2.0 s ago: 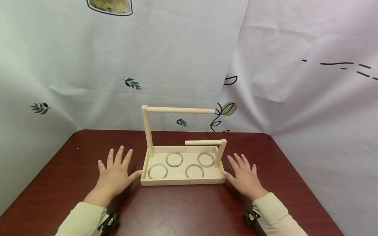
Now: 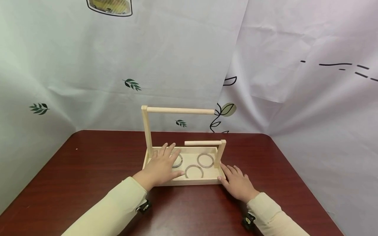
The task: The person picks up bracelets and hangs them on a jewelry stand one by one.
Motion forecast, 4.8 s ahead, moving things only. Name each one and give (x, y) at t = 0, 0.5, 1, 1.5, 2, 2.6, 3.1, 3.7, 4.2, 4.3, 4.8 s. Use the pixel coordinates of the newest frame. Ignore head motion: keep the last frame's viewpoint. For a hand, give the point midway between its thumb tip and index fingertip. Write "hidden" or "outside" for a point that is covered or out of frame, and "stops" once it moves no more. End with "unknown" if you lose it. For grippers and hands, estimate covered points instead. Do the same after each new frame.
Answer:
left hand: (179, 162) (186, 160) (195, 159) (200, 160) (205, 160) (209, 162) (208, 163) (206, 165) stops

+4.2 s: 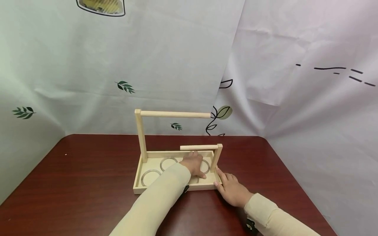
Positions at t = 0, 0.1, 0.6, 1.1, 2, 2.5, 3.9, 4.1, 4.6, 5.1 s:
translucent pale purple bangle: (201, 167) (201, 167) (202, 166) (202, 165) (199, 162) (190, 157) (168, 146) (168, 146) (176, 147) (182, 148)
left hand: (202, 170) (202, 171) (201, 171) (202, 168) (198, 164) (187, 160) (167, 147) (166, 145) (174, 147) (180, 148)

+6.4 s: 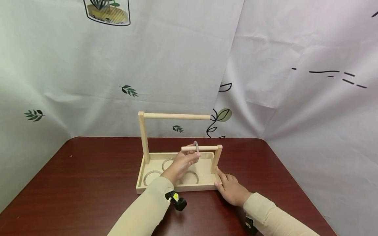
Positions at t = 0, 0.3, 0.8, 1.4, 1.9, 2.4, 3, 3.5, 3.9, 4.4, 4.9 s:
translucent pale purple bangle: (196, 151) (200, 151) (206, 152) (210, 151) (212, 152) stops
left hand: (195, 150) (200, 154) (207, 155) (210, 155) (212, 152) (212, 153) (213, 154) (214, 155) (212, 157) (207, 158) (202, 163)

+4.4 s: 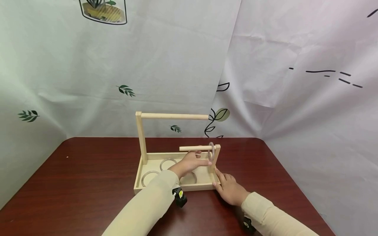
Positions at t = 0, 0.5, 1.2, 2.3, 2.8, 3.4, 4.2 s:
left hand: (205, 158) (200, 163) (189, 169) (184, 177) (185, 178) (185, 180) (183, 182)

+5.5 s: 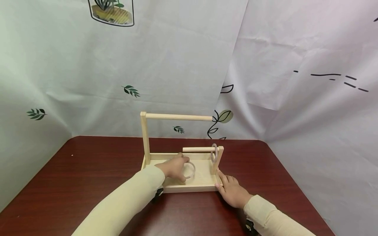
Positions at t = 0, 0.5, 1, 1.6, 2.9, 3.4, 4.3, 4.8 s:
translucent pale purple bangle: (187, 170) (184, 165) (179, 161) (174, 156) (183, 150) (190, 150) (196, 150) (197, 150)
left hand: (184, 175) (180, 169) (176, 163) (172, 158) (181, 151) (188, 151) (194, 150) (196, 150)

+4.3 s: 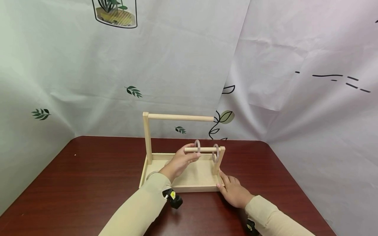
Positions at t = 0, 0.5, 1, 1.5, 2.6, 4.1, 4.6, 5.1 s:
left hand: (195, 151) (197, 150) (202, 154) (199, 156) (199, 156) (186, 159) (174, 163) (160, 167)

